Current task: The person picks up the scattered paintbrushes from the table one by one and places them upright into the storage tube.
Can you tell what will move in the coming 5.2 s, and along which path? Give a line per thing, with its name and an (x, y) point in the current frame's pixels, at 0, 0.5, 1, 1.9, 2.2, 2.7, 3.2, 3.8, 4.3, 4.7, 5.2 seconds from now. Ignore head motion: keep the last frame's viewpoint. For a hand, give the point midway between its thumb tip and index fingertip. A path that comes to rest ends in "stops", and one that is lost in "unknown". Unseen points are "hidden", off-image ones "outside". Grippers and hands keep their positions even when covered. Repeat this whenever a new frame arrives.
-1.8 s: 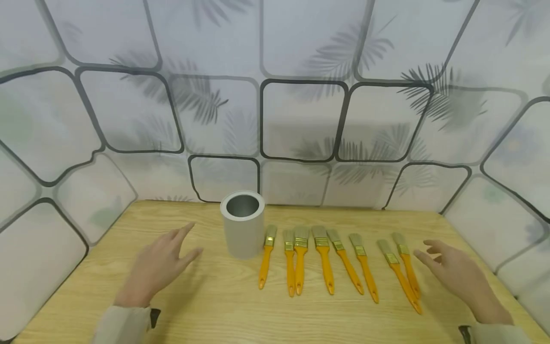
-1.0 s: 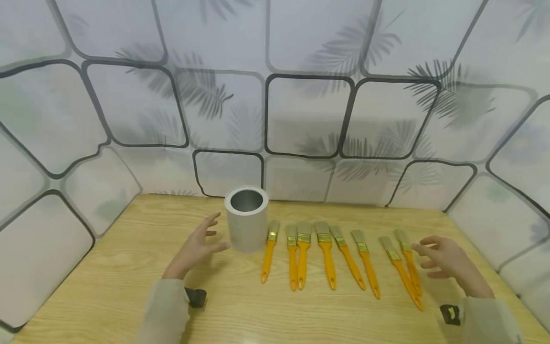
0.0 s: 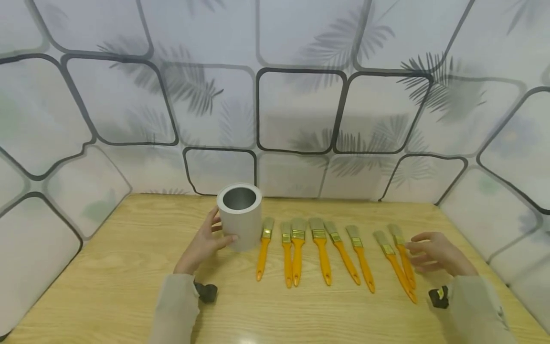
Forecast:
orange-handled paintbrush: (404, 255) (404, 255) (403, 255) (404, 245) (396, 239) (386, 227) (369, 215) (349, 212) (330, 209) (317, 205) (307, 200)
right hand: (409, 241) (405, 247) (403, 248) (408, 237) (400, 232) (389, 222) (365, 211) (349, 208) (334, 202) (323, 198) (310, 195)

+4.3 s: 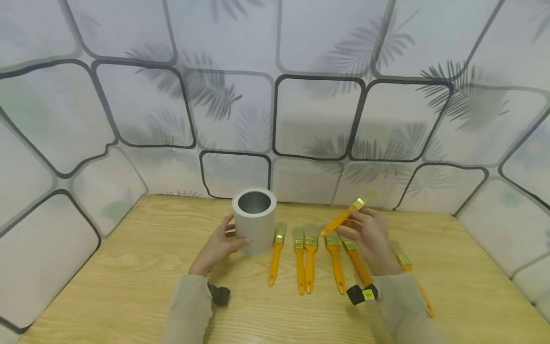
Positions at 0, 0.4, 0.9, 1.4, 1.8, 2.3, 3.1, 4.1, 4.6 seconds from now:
orange-handled paintbrush: (345, 215) (333, 211) (322, 206) (311, 199) (301, 192) (289, 184) (247, 204) stops
right hand: (349, 209) (338, 204) (324, 201) (313, 196) (301, 191) (292, 181) (277, 193) (347, 214) (376, 225)

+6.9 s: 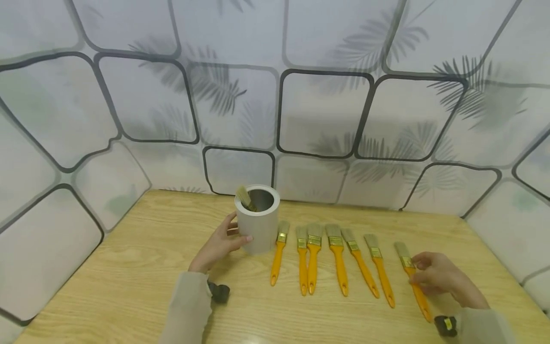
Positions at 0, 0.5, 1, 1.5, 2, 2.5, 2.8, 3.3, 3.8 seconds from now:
orange-handled paintbrush: (414, 280) (415, 280) (412, 265) (403, 253) (387, 235) (368, 220) (359, 211) (346, 200) (333, 196)
right hand: (410, 269) (412, 267) (414, 253) (403, 241) (391, 224) (374, 210) (366, 204) (355, 195) (340, 193)

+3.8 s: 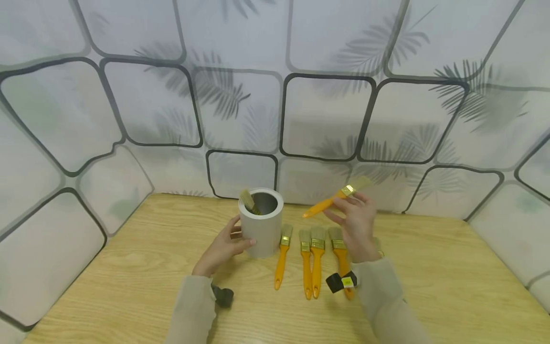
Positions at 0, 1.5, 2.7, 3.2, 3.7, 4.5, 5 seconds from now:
orange-handled paintbrush: (336, 199) (295, 184) (256, 202) stops
right hand: (343, 195) (297, 180) (324, 200) (348, 211) (368, 220) (382, 236) (385, 244)

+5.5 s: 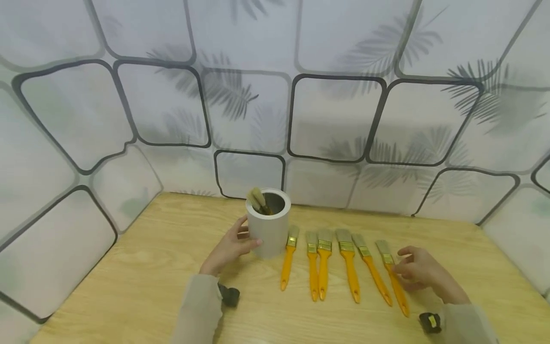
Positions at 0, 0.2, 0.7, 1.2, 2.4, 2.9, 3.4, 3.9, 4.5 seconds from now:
orange-handled paintbrush: (394, 275) (394, 275) (396, 276) (396, 274) (386, 233) (380, 225) (368, 213) (354, 203) (337, 189)

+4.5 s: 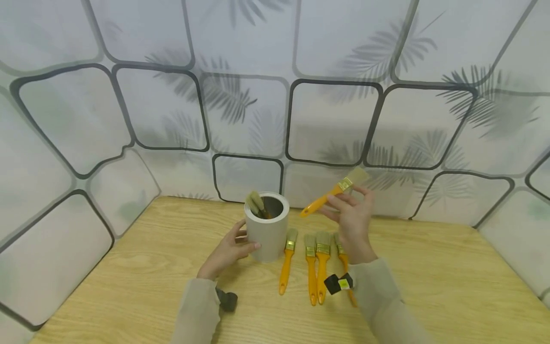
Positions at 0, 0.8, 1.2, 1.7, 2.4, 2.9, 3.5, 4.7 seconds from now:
orange-handled paintbrush: (335, 192) (307, 184) (280, 203) (277, 209) stops
right hand: (341, 190) (311, 182) (292, 188) (314, 197) (348, 222) (362, 238) (366, 248) (367, 258)

